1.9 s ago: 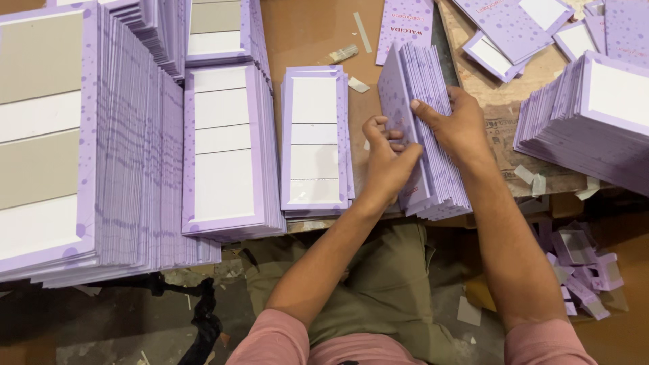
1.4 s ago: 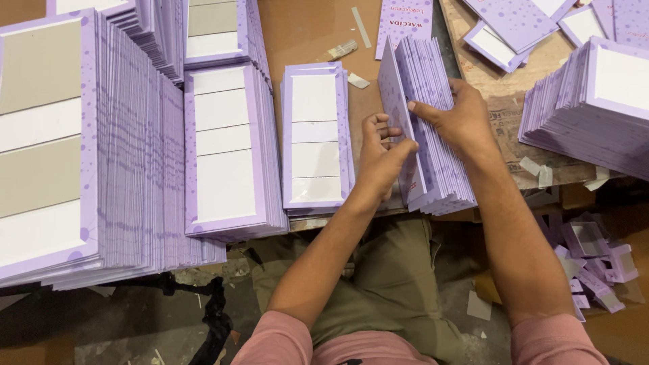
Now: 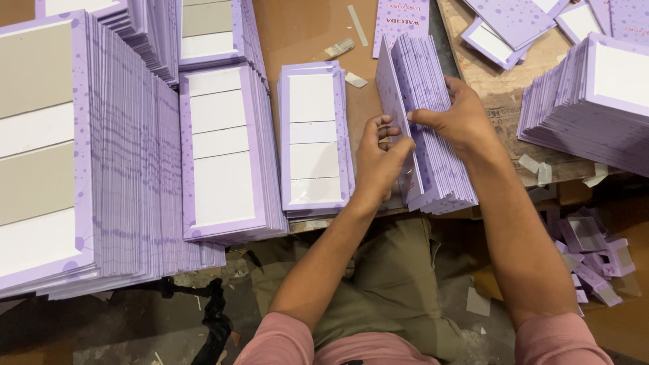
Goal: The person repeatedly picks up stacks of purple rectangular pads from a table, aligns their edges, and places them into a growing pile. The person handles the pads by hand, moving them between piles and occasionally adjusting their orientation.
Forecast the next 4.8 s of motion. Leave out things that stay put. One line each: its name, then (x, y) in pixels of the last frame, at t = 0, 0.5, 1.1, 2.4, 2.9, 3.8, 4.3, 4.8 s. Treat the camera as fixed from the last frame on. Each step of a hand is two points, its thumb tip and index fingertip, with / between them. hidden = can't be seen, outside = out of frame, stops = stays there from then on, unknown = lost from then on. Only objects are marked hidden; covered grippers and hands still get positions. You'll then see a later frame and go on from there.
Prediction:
purple card with white panels: (399, 120) (400, 119) (400, 119) (375, 118) (354, 136) (311, 138) (302, 125) (302, 125)
purple card with white panels: hidden hidden hidden (410, 122) (403, 123) (402, 125) (402, 124) (392, 123)
left hand: (409, 143)/(392, 120) (415, 142)/(399, 119) (418, 141)/(406, 120) (391, 160)/(363, 117) (347, 197)/(326, 170) (300, 201)/(299, 196) (331, 207)/(328, 209) (424, 204)/(400, 163)

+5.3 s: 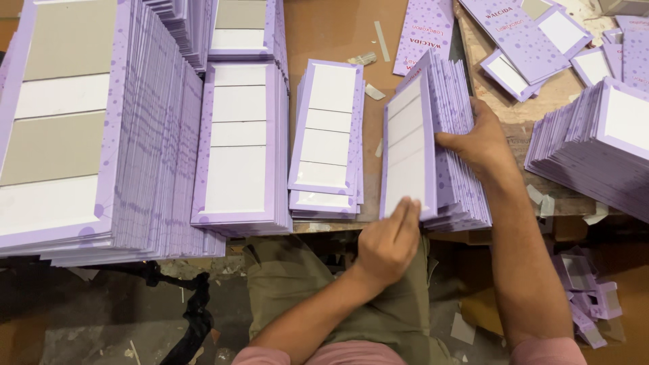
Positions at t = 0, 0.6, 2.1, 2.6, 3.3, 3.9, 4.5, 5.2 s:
bundle of purple cards: (452, 144) (449, 123) (450, 139) (451, 140) (449, 141) (453, 144) stops
purple card with white panels: (409, 140) (507, 172) hidden hidden hidden hidden hidden hidden
purple card with white panels: hidden (423, 112) (427, 131) (428, 133) (426, 131) (430, 135) stops
left hand: (412, 216)/(414, 196) (535, 157)/(514, 151) (354, 108)/(317, 81) (369, 118)/(331, 70) (364, 121)/(326, 79) (415, 121)/(385, 81) (447, 131)/(416, 104) (446, 124)/(415, 109)
right hand: (435, 133)/(461, 100) (491, 118)/(468, 107) (436, 136)/(459, 99) (438, 135)/(464, 98) (437, 136)/(463, 99) (448, 111)/(459, 99) (449, 112)/(459, 102) (443, 112)/(458, 101)

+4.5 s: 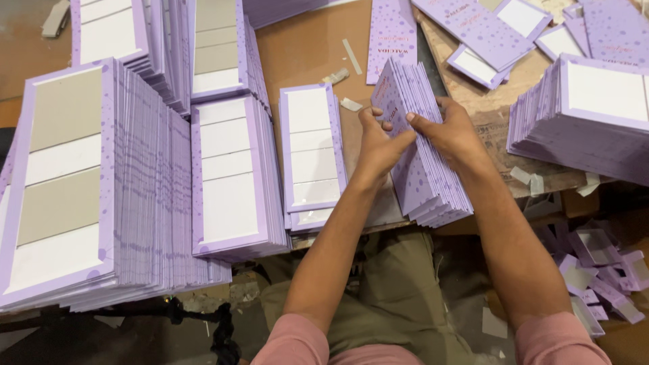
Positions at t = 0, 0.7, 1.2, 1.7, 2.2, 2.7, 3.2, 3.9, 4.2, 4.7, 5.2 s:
purple card with white panels: (403, 138) (401, 140) (399, 139) (396, 139) (397, 140) (395, 141) (378, 149) (362, 156) (323, 129) (250, 98) (267, 99)
left hand: (412, 133)/(380, 112) (411, 125)/(382, 116) (409, 127)/(381, 118) (407, 125)/(377, 118) (411, 130)/(379, 121) (410, 135)/(381, 122) (387, 146)/(376, 126) (359, 160)/(335, 115) (317, 140)/(281, 98) (257, 120)/(242, 108) (246, 124)/(211, 109)
right hand: (410, 115)/(421, 103) (405, 115)/(420, 102) (406, 117)/(421, 103) (405, 118)/(417, 103) (406, 124)/(425, 102) (404, 128)/(424, 103) (403, 138)/(428, 111) stops

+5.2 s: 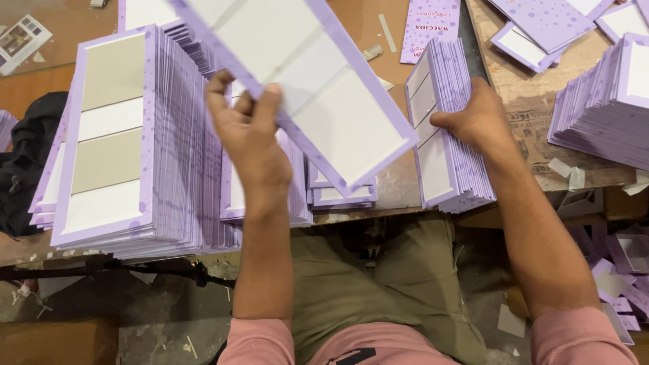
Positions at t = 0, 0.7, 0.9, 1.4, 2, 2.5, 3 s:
purple card with white panels: (299, 66) (366, 94) (369, 124) (335, 99) (333, 122) stops
left hand: (278, 90)/(245, 73) (356, 123)/(342, 107) (346, 130)/(341, 121) (328, 164)/(335, 163) (330, 178)/(329, 173) (444, 172)/(411, 148) (431, 166)/(409, 148)
right hand: (435, 118)/(463, 90) (438, 120)/(466, 92) (438, 119)/(465, 93) (435, 118)/(458, 91) (439, 115)/(464, 87) (438, 100)/(453, 91) (429, 100)/(445, 89)

